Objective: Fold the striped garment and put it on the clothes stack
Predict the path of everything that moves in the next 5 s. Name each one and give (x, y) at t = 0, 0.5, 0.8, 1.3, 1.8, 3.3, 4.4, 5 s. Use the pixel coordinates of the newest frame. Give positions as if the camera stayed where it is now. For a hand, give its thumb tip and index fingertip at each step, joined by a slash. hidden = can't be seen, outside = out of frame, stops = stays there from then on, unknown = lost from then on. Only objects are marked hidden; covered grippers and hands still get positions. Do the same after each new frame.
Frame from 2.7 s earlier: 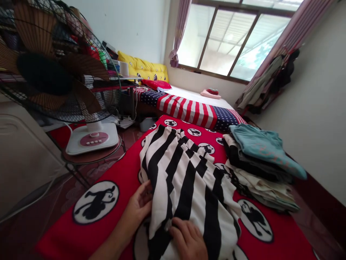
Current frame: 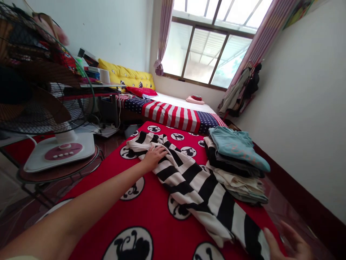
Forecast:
black and white striped garment: (195, 182) (185, 176) (179, 187) (158, 197) (157, 191) (151, 198) (154, 199) (162, 183)
left hand: (158, 158)/(169, 153) (156, 144)/(161, 145) (120, 146)/(123, 153) (112, 180)/(116, 184) (134, 176)/(140, 174) (68, 207)/(55, 208) outside (152, 141)/(153, 136)

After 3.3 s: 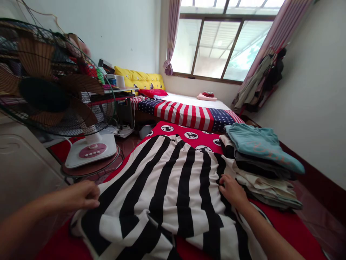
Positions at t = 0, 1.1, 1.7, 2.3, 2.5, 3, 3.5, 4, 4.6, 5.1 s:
black and white striped garment: (170, 195) (173, 196) (179, 181) (180, 187) (181, 185) (186, 179) (177, 181) (173, 185) (172, 195) (178, 203)
left hand: (102, 198)/(92, 198) (150, 259)/outside (168, 140)/(168, 135) (171, 139)/(169, 140) (171, 137)/(170, 138) (174, 127)/(174, 126) (161, 148)/(163, 143) (155, 155)/(146, 144) (146, 164)/(150, 156) (150, 180)/(152, 171)
right hand: (221, 185)/(220, 184) (266, 248)/(269, 247) (202, 166)/(200, 162) unknown

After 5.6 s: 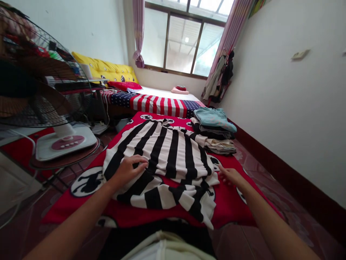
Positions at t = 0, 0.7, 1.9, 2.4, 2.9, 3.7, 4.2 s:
black and white striped garment: (162, 165) (163, 163) (161, 168) (162, 161) (163, 161) (155, 156) (150, 153)
left hand: (147, 165)/(149, 164) (148, 171)/(152, 172) (145, 178)/(151, 179) (143, 179)/(151, 179) (142, 181)/(149, 178) (170, 162)/(172, 153) (172, 167)/(175, 157)

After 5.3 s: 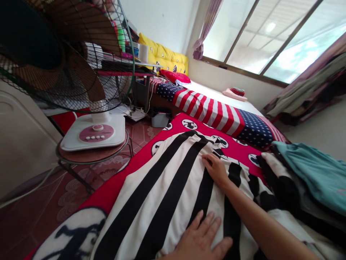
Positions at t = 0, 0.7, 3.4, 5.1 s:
black and white striped garment: (178, 199) (186, 207) outside (221, 201)
left hand: (223, 255)/(232, 240) outside/(227, 232) (178, 170)/(172, 166) (157, 180)/(151, 167)
right hand: (204, 158)/(201, 157) (210, 191)/(208, 174) outside outside

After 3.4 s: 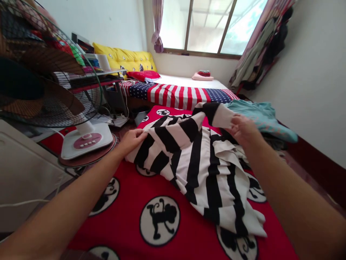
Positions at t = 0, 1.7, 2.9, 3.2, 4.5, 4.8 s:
black and white striped garment: (197, 159) (183, 147) (185, 163) (182, 160) (167, 160) (168, 161)
left hand: (148, 135)/(148, 137) (140, 148)/(137, 146) (148, 144)/(145, 141) (165, 166)/(169, 157) (145, 170)/(148, 168) (144, 170)/(147, 166)
right hand: (228, 117)/(230, 117) (237, 178)/(237, 172) (251, 178)/(253, 175) (229, 186)/(226, 173) (181, 126)/(176, 121) (182, 124)/(181, 125)

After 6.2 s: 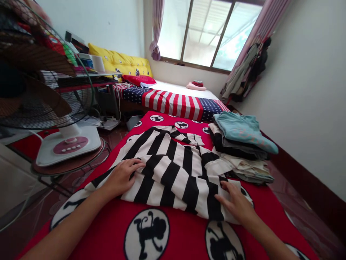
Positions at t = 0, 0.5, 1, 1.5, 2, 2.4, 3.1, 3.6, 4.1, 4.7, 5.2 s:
left hand: (134, 174)/(146, 165) (133, 162)/(138, 159) (131, 187)/(140, 183) (132, 165)/(134, 164) (165, 178)/(169, 164) (165, 178)/(169, 165) (165, 178)/(169, 165) (165, 178)/(170, 165) (165, 177)/(170, 165) (169, 137)/(171, 139) (174, 126)/(172, 126)
right hand: (217, 192)/(219, 182) (222, 186)/(225, 190) (231, 186)/(232, 183) (236, 185)/(235, 181) (194, 187)/(191, 175) (207, 167)/(206, 155) (228, 149)/(225, 147) (221, 166)/(217, 166) (227, 168)/(233, 173) (201, 155)/(198, 156) (201, 155)/(198, 156)

